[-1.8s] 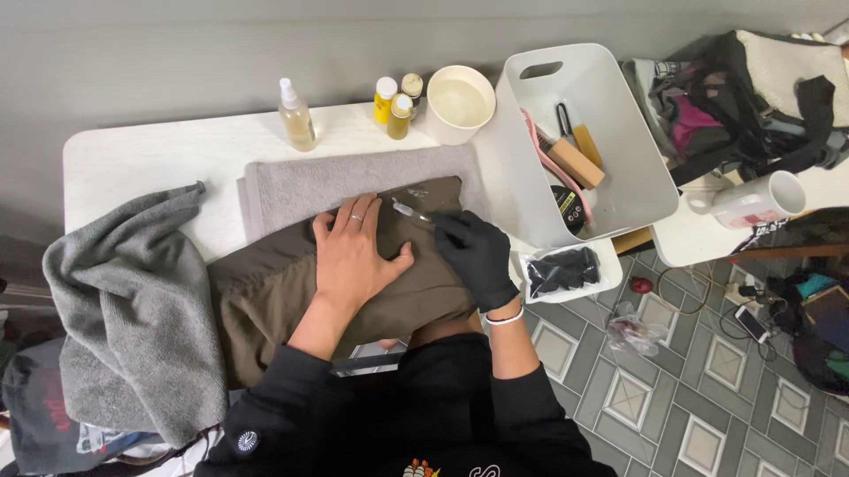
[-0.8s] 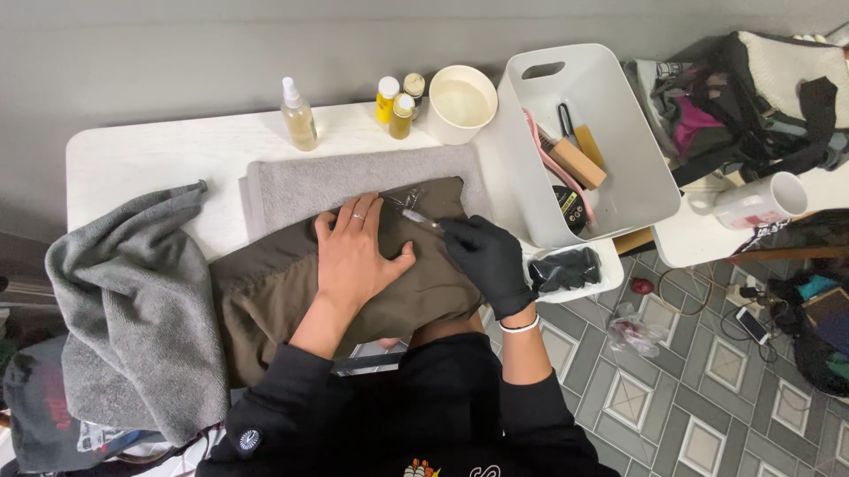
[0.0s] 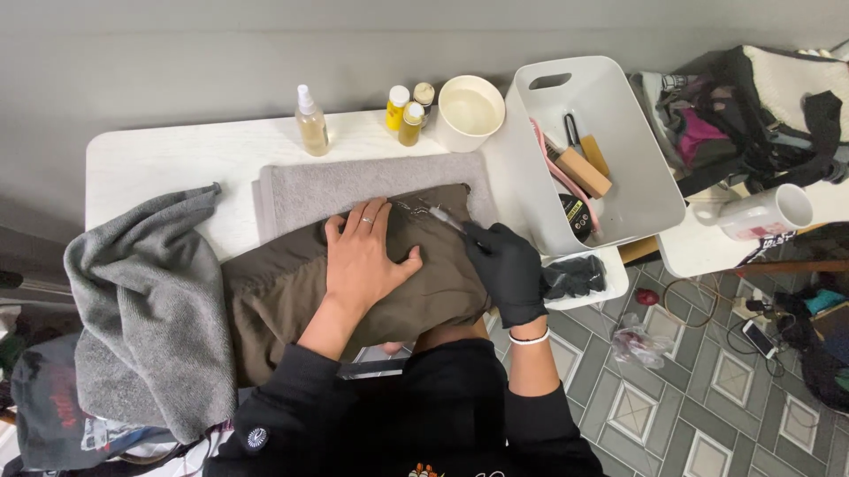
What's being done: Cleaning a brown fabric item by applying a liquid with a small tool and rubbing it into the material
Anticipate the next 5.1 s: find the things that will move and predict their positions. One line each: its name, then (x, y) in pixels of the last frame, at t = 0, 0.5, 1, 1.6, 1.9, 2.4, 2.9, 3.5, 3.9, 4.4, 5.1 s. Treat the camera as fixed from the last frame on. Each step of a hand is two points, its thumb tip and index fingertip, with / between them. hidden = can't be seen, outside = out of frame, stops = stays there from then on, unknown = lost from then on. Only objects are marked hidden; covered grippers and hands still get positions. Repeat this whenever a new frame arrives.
small clear toothbrush: (451, 224) (460, 213) (453, 214) (441, 220) (458, 207) (463, 203) (458, 202) (461, 207) (455, 212) (448, 221) (452, 227)
right hand: (467, 236)/(464, 226) (473, 226)/(472, 218) (467, 227)/(462, 217) (455, 229)/(454, 222) (472, 220)/(467, 213) (475, 211)/(469, 205) (468, 215)/(465, 210) (474, 222)/(471, 215) (469, 223)/(468, 223) (459, 238)/(462, 231) (464, 239)/(462, 229)

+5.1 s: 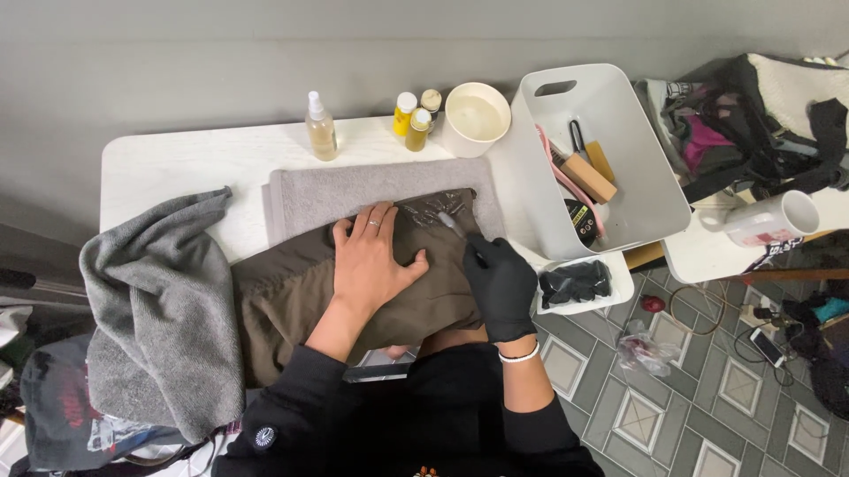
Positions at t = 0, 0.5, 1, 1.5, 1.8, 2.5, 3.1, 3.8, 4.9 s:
small clear toothbrush: (458, 231) (448, 235) (444, 227) (466, 217) (477, 213) (473, 205) (477, 209) (470, 215) (483, 211)
right hand: (469, 243)/(467, 233) (461, 246)/(462, 241) (456, 239)/(459, 233) (482, 232)/(479, 220) (492, 232)/(490, 219) (486, 217)/(483, 207) (491, 219)/(489, 209) (481, 231)/(480, 222) (494, 228)/(492, 216)

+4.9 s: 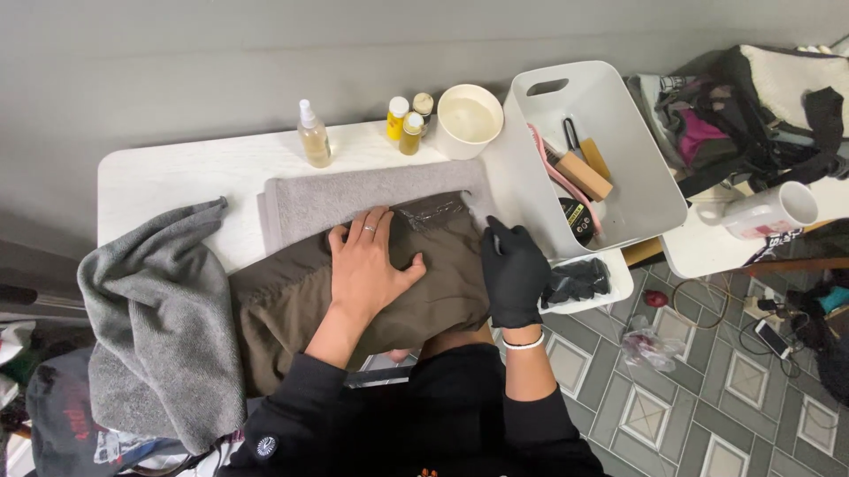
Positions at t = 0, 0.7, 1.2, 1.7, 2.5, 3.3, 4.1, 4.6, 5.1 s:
small clear toothbrush: (479, 213) (474, 222) (469, 212) (470, 206) (429, 221) (461, 223) (463, 224) (467, 221) (476, 218)
dark gray microfiber towel: (162, 323) (162, 323) (162, 323) (162, 323) (162, 323) (162, 323) (147, 322) (141, 301) (293, 299)
left hand: (416, 258)/(391, 214) (416, 257)/(390, 214) (416, 257)/(391, 214) (416, 256)/(391, 214) (416, 256)/(391, 214) (415, 258)/(389, 215) (194, 243)/(135, 225) (82, 247)/(83, 263) (423, 244)/(419, 229)
right hand: (491, 230)/(488, 218) (487, 236)/(484, 227) (479, 225)/(477, 221) (479, 217)/(479, 212) (440, 232)/(443, 227) (469, 240)/(470, 236) (479, 247)/(472, 230) (478, 243)/(477, 229) (487, 239)/(487, 227)

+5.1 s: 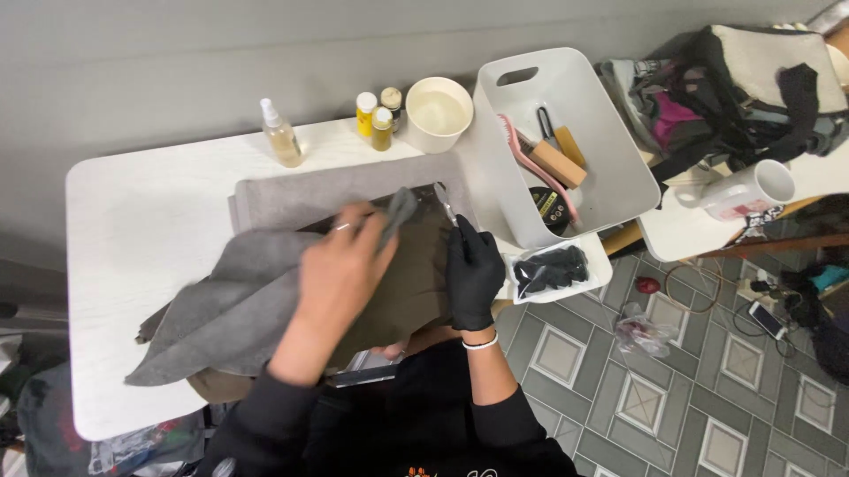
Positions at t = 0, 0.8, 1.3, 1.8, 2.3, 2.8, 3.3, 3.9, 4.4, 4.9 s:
small clear toothbrush: (448, 209) (452, 209) (453, 207) (453, 210) (450, 207) (444, 208) (431, 211) stops
dark gray microfiber towel: (255, 298) (285, 268) (279, 268) (281, 292) (267, 273) (256, 280) (254, 282) (268, 298) (114, 321) (115, 283)
left hand: (391, 237)/(384, 223) (428, 208)/(418, 200) (416, 214)/(420, 197) (329, 219)/(332, 211) (384, 218)/(395, 205) (371, 227)/(379, 209) (370, 234)/(372, 218) (270, 235)/(253, 237) (67, 253)/(34, 244) (198, 269)/(120, 227)
right hand: (460, 230)/(460, 219) (463, 231)/(463, 213) (462, 231)/(465, 214) (464, 231)/(464, 214) (460, 229)/(462, 211) (457, 230)/(455, 213) (444, 232)/(440, 214) stops

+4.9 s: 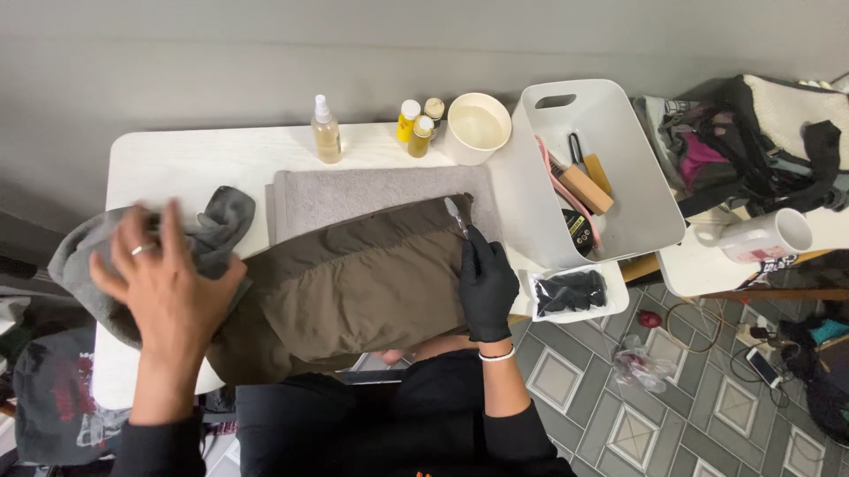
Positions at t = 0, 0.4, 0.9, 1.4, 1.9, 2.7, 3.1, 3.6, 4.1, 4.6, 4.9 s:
small clear toothbrush: (460, 223) (463, 222) (457, 228) (464, 227) (504, 235) (553, 283) (574, 295) (537, 251) (499, 240) (479, 254) (490, 251)
brown fabric garment: (353, 285) (353, 285) (353, 285) (334, 297) (332, 329) (344, 351) (348, 352) (345, 327) (352, 303) (348, 301) (345, 301)
dark gray microfiber towel: (153, 258) (165, 257) (147, 238) stops
left hand: (235, 253)/(171, 204) (105, 234)/(117, 198) (211, 283)/(191, 260) (223, 357)/(210, 371) (183, 386)/(179, 372) (173, 396)/(172, 382) (165, 378)/(176, 368) (180, 340)/(180, 330) (210, 325)/(198, 308) (208, 323)/(207, 317) (208, 328)/(222, 316)
right hand: (470, 247)/(470, 229) (471, 247)/(472, 229) (465, 248)/(467, 236) (474, 248)/(475, 254) (503, 263)/(496, 267) (546, 307)/(533, 302) (561, 313)/(561, 296) (531, 274)/(519, 270) (506, 258)/(505, 256) (495, 277)/(492, 252) (504, 279)/(498, 251)

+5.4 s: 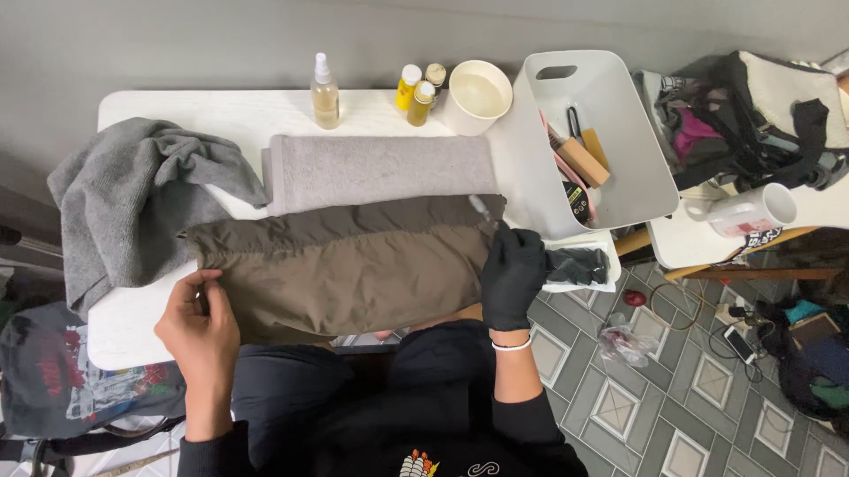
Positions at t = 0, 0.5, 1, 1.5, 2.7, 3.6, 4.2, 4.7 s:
small clear toothbrush: (488, 217) (492, 252) (483, 262) (518, 281) (561, 288) (517, 315) (496, 328) (532, 321)
brown fabric garment: (345, 266) (346, 273) (353, 275) (366, 299) (369, 356) (375, 386) (359, 386) (354, 374)
left hand: (205, 288)/(218, 280) (204, 292)/(198, 291) (241, 325)/(174, 320) (221, 364)/(217, 361) (200, 423)/(199, 396) outside outside/(243, 441) (205, 461)/outside
right hand: (502, 233)/(498, 223) (488, 250)/(506, 236) (483, 269)/(495, 256) (513, 286)/(519, 273) (559, 302)/(558, 292) (511, 420)/(509, 360) (490, 351)/(483, 337) (508, 350)/(507, 346)

